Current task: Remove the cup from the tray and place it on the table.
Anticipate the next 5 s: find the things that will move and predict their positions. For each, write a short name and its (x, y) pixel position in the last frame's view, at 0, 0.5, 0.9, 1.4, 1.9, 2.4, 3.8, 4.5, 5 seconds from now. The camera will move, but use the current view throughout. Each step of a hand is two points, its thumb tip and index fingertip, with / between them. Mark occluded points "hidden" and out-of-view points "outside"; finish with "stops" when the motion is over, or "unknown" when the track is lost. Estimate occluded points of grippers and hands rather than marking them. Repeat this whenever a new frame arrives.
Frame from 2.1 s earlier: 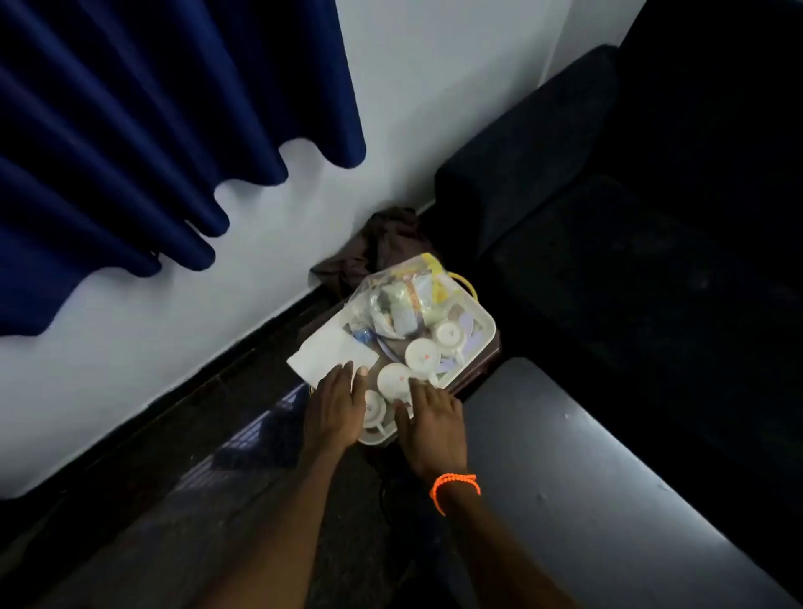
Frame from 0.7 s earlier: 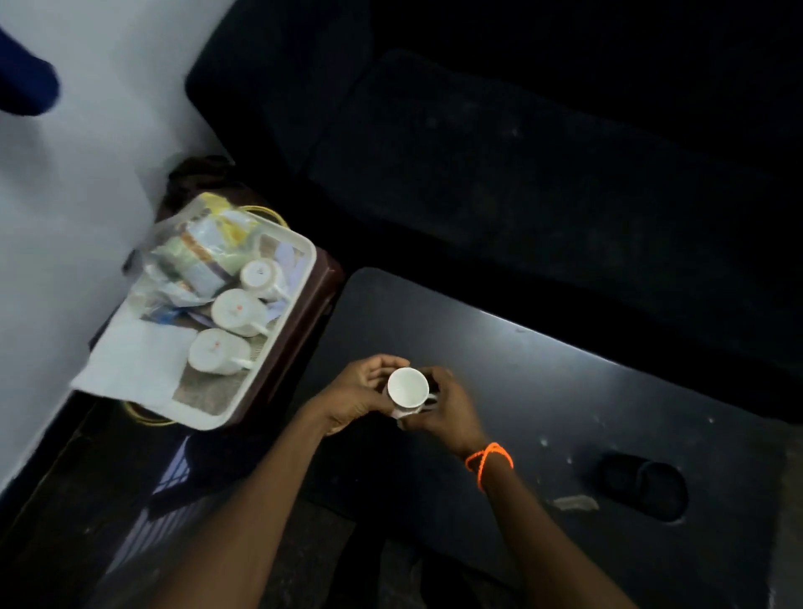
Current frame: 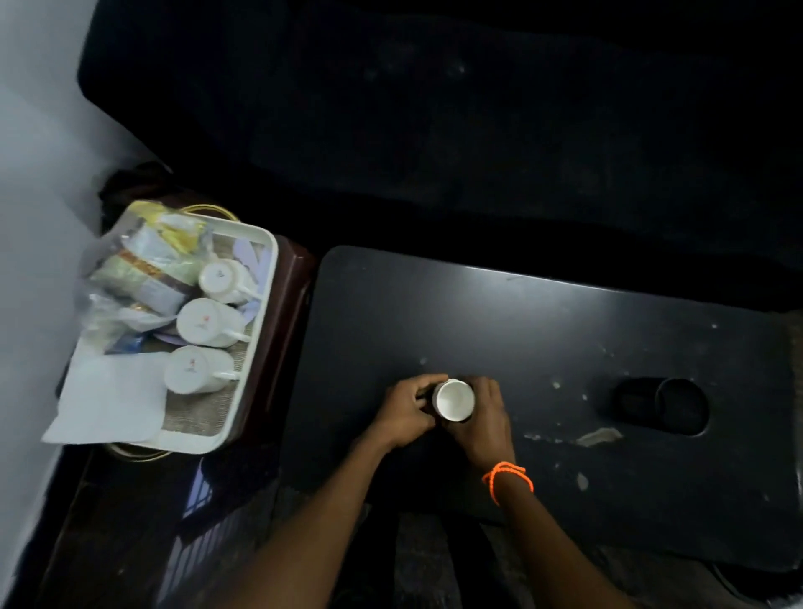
plain white mug: (198, 370) (195, 369) (192, 389) (323, 371) (413, 358) (426, 370) stops
plain white mug: (210, 323) (210, 323) (210, 323) (210, 323) (210, 323) (210, 323) (381, 314) (425, 329) (425, 329)
left hand: (424, 424)/(440, 381) (189, 363)/(167, 365) (168, 360)/(187, 369) (308, 378)/(320, 343) (421, 390)/(401, 346) (413, 402)/(400, 352) (393, 352)/(380, 299) (414, 351)/(419, 299) (269, 312)/(254, 294)
right hand: (442, 423)/(460, 393) (262, 396)/(272, 355) (186, 388)/(191, 365) (339, 372)/(334, 341) (421, 368)/(410, 335) (444, 355)/(412, 334) (412, 332)/(398, 294) (456, 337)/(449, 319) (390, 296)/(401, 273)

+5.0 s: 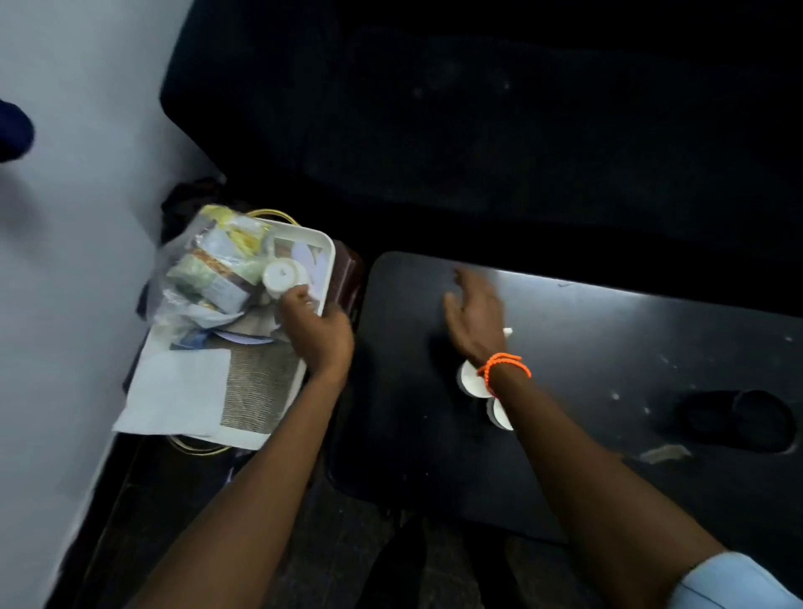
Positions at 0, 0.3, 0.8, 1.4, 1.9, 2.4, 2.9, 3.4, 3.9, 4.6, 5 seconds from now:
small white patterned cup: (499, 414) (499, 414) (499, 414) (499, 414) (499, 414) (499, 414) (507, 435) (492, 481) (511, 486) stops
small white patterned cup: (285, 278) (287, 279) (343, 245) (572, 336) (531, 362) (525, 360) (525, 360) (525, 360) (525, 360) (531, 361) (553, 389)
left hand: (329, 310)/(314, 292) (258, 280)/(269, 280) (324, 240)/(320, 240) (582, 303)/(560, 332) (548, 335)/(516, 350) (464, 410)/(478, 420) (481, 406)/(492, 412) (455, 452)/(477, 456) (496, 390)/(514, 404) (526, 361)/(548, 386) (533, 368)/(552, 394)
right hand: (448, 297)/(457, 275) (310, 292)/(310, 270) (364, 248)/(375, 234) (561, 359)/(580, 326) (515, 380)/(536, 352) (540, 422)/(539, 409) (526, 447)/(514, 422) (506, 504)/(499, 476) (576, 398)/(567, 386) (554, 346)/(540, 347) (571, 375)/(547, 381)

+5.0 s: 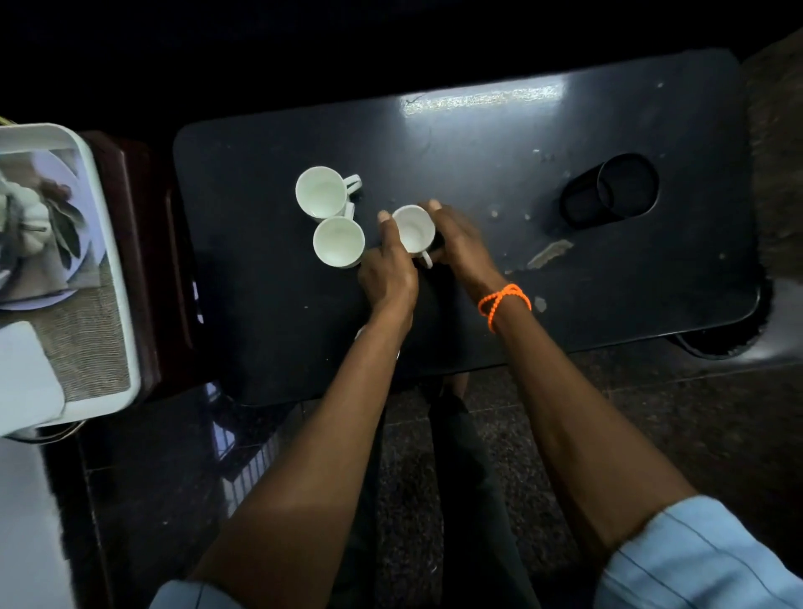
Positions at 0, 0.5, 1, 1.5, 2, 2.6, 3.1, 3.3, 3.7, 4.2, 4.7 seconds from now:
plain white mug: (339, 241) (339, 241) (339, 241) (339, 241) (348, 243) (459, 227) (450, 229) stops
plain white mug: (321, 193) (321, 193) (321, 193) (321, 193) (321, 193) (321, 193) (321, 193) (321, 193) (329, 213) (337, 235) (342, 233)
small white patterned cup: (413, 230) (460, 313) (485, 329) stops
left hand: (381, 213)/(413, 235) (424, 296)/(449, 303) (452, 310)/(472, 318) (417, 280)/(439, 301) (302, 208)/(350, 233) (428, 188)/(461, 229) (371, 175)/(394, 204) (301, 135)/(312, 160) (281, 166)/(313, 188) (301, 199)/(333, 225) (368, 251)/(325, 212)
right hand: (427, 206)/(413, 223) (490, 299)/(468, 294) (517, 315)/(494, 312) (522, 286)/(510, 289) (372, 201)/(347, 225) (497, 185)/(458, 213) (482, 179)/(471, 193) (379, 187)/(368, 230) (361, 179)/(331, 199) (368, 208)/(341, 229) (422, 237)/(448, 206)

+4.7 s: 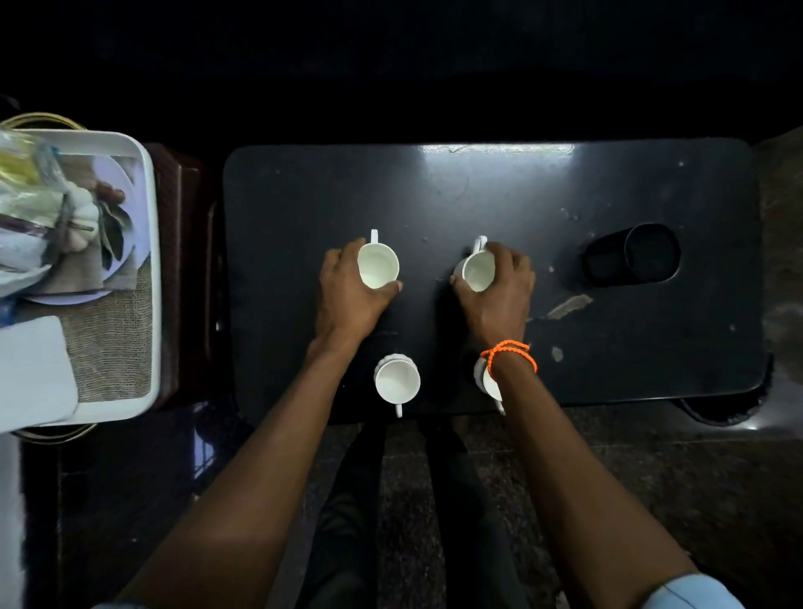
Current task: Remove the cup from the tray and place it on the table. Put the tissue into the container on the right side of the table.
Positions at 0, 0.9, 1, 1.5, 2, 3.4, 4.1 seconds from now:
white paper tissue: (35, 373) (35, 373) (35, 373) (35, 373) (35, 373) (257, 222) (646, 240)
left hand: (401, 285)/(364, 243) (417, 390)/(389, 351) (422, 387)/(390, 348) (327, 325)/(302, 314) (27, 371)/outside (207, 232)/(185, 221) (662, 236)/(670, 232)
right hand: (454, 278)/(482, 252) (458, 378)/(487, 348) (454, 375)/(492, 345) (347, 319)/(371, 279) (54, 346)/(64, 320) (242, 233)/(246, 200) (688, 243)/(683, 220)

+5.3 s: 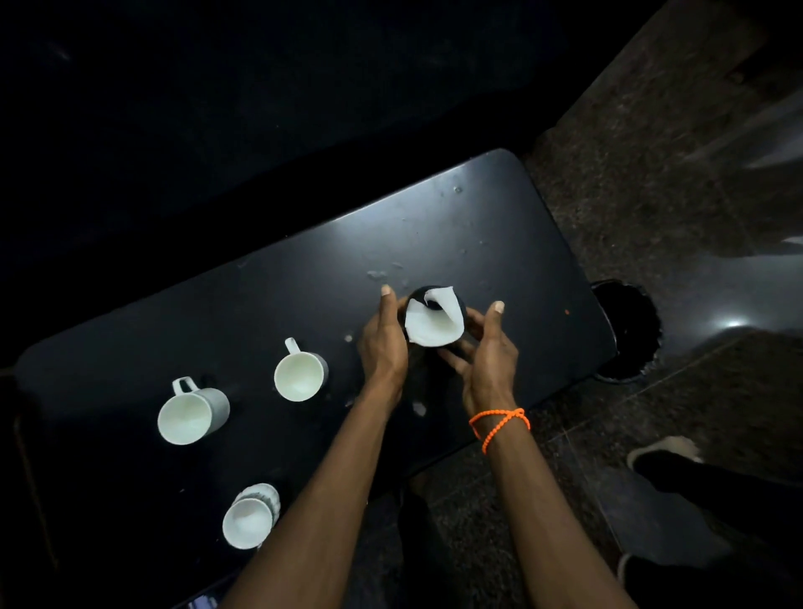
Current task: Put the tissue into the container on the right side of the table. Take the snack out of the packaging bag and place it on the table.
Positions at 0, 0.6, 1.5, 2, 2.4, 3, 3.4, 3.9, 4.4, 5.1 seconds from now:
white paper tissue: (434, 318) (415, 387) (382, 391) stops
black mesh cylindrical holder: (429, 314) (410, 375) (398, 371) stops
clear zip bag with blue seal: outside outside outside outside outside outside outside (33, 469) (21, 472) outside
left hand: (387, 286)/(421, 300) (357, 350)/(389, 360) (83, 364)/(155, 362) outside outside outside outside outside outside outside
right hand: (494, 304)/(456, 313) (466, 363)/(433, 368) (157, 299)/(175, 303) outside outside outside outside outside/(20, 428) (26, 435)/(16, 397) outside

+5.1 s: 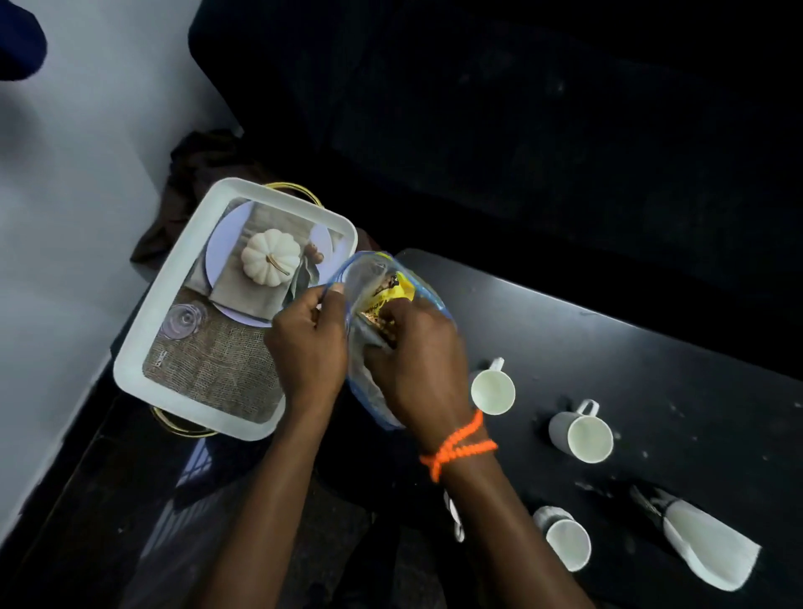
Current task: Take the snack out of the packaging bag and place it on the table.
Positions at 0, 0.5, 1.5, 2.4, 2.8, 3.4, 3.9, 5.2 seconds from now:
clear zip bag with blue seal: (383, 326) (392, 329) (416, 329) (397, 332) (397, 330) (414, 342) (418, 347) (373, 341)
green snack packet: (469, 295) (517, 262) (494, 319) stops
yellow snack packet: (394, 295) (386, 304) (405, 283) (590, 313) (566, 341) (592, 344) stops
brown mixture snack packet: (375, 321) (400, 340) (393, 349) (412, 332) (419, 331) (424, 332) (408, 311) (639, 366)
left hand: (334, 285)/(341, 315) (339, 266)/(353, 279) (368, 276)/(383, 288) (353, 274)/(361, 272) (363, 275)/(373, 276) (380, 288)/(392, 297) (372, 304)/(377, 294) (350, 295)/(344, 288)
right hand: (376, 345)/(380, 326) (520, 278)/(541, 268) (378, 298)/(389, 303) (576, 322)/(584, 311) (555, 337)/(574, 309) (558, 273)/(574, 264) (410, 323)/(410, 326) (655, 379)/(653, 388)

